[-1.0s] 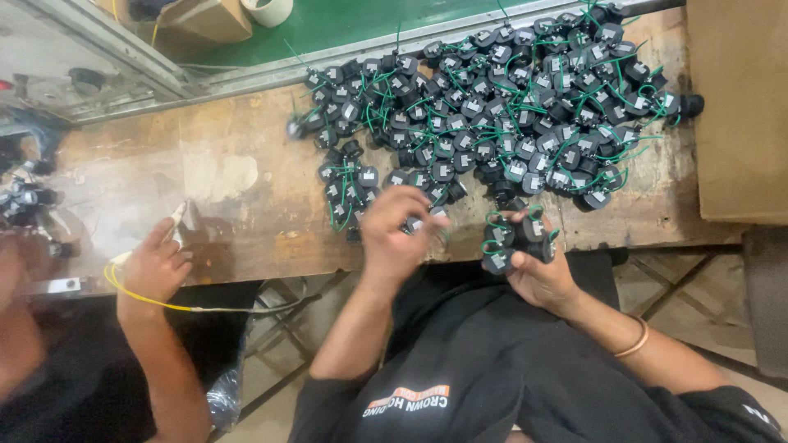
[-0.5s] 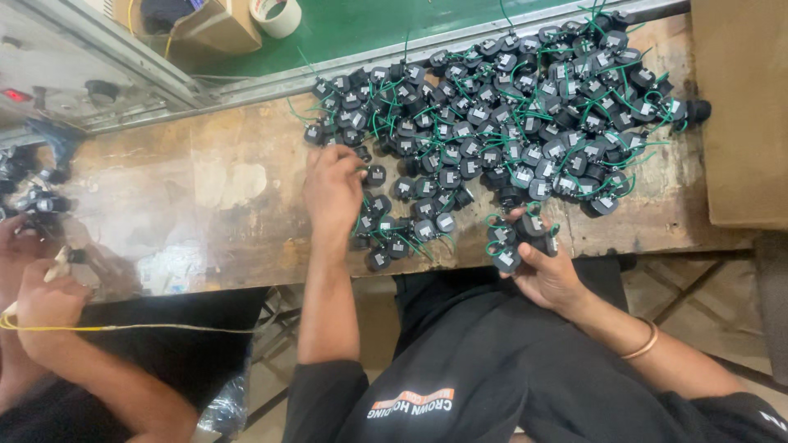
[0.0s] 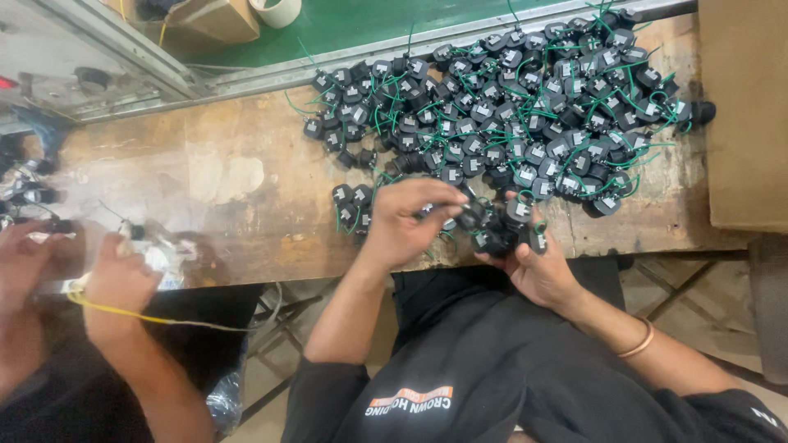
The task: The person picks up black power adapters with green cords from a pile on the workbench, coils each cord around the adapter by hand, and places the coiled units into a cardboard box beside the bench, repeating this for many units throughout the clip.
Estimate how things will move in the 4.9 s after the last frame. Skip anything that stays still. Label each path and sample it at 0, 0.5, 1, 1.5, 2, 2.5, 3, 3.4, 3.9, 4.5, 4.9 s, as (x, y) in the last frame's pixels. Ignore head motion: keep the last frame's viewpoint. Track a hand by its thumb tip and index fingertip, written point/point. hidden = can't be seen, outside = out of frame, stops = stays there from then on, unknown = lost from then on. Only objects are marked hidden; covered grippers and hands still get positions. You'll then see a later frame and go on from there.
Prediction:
bunch of black adapters with green cords: (507, 230) (518, 238) (519, 250) (518, 239) (515, 254) (511, 246) (523, 239) (546, 233) outside outside outside
black adapter with green cord: hidden hidden hidden hidden hidden hidden hidden (468, 193) (462, 192) (466, 256) (511, 255)
left hand: (456, 208)/(458, 198) (483, 243)/(504, 230) (515, 254)/(491, 239) (420, 180)/(418, 177) (502, 239)/(508, 236) (490, 239)/(495, 236) (510, 255)/(484, 250) (515, 247)/(502, 229) (452, 198)/(457, 187) (476, 231)/(480, 227) (503, 257)/(502, 247)
right hand: (523, 247)/(511, 198) (514, 259)/(514, 204) (492, 274)/(508, 222) (515, 263)/(517, 203) (511, 273)/(494, 217) (506, 276)/(494, 207) (502, 275)/(508, 208) (546, 265)/(533, 198) outside (651, 227)/(669, 187) (494, 274)/(489, 253)

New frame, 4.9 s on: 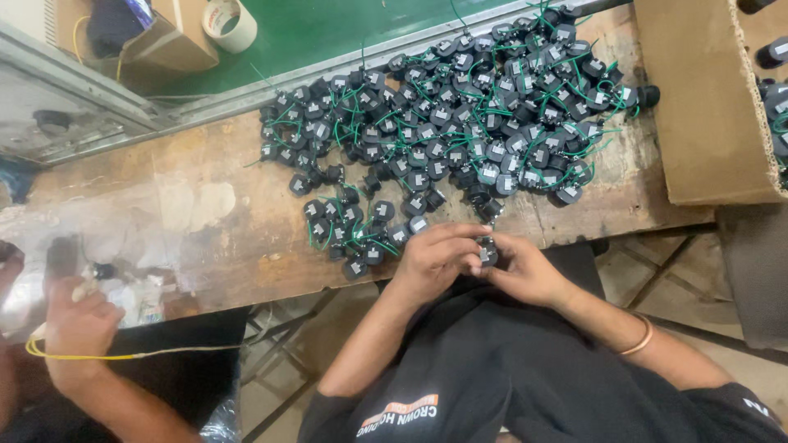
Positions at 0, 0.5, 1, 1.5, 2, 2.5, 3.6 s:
black adapter with green cord: (486, 252) (478, 266) (485, 249) (494, 252) (491, 251) (491, 233) (509, 260)
black adapter with green cord: hidden (380, 175) (426, 196) (483, 243) hidden hidden hidden
left hand: (478, 256)/(475, 245) (412, 172)/(397, 169) (413, 196)/(413, 183) (468, 255)/(477, 245) (422, 163)/(412, 147) (455, 211)/(456, 206) (394, 162)/(395, 153)
right hand: (474, 273)/(468, 253) (470, 273)/(464, 254) (468, 270)/(466, 219) (476, 271)/(476, 241) (476, 265)/(476, 238) (474, 260)/(480, 213) (473, 270)/(485, 248)

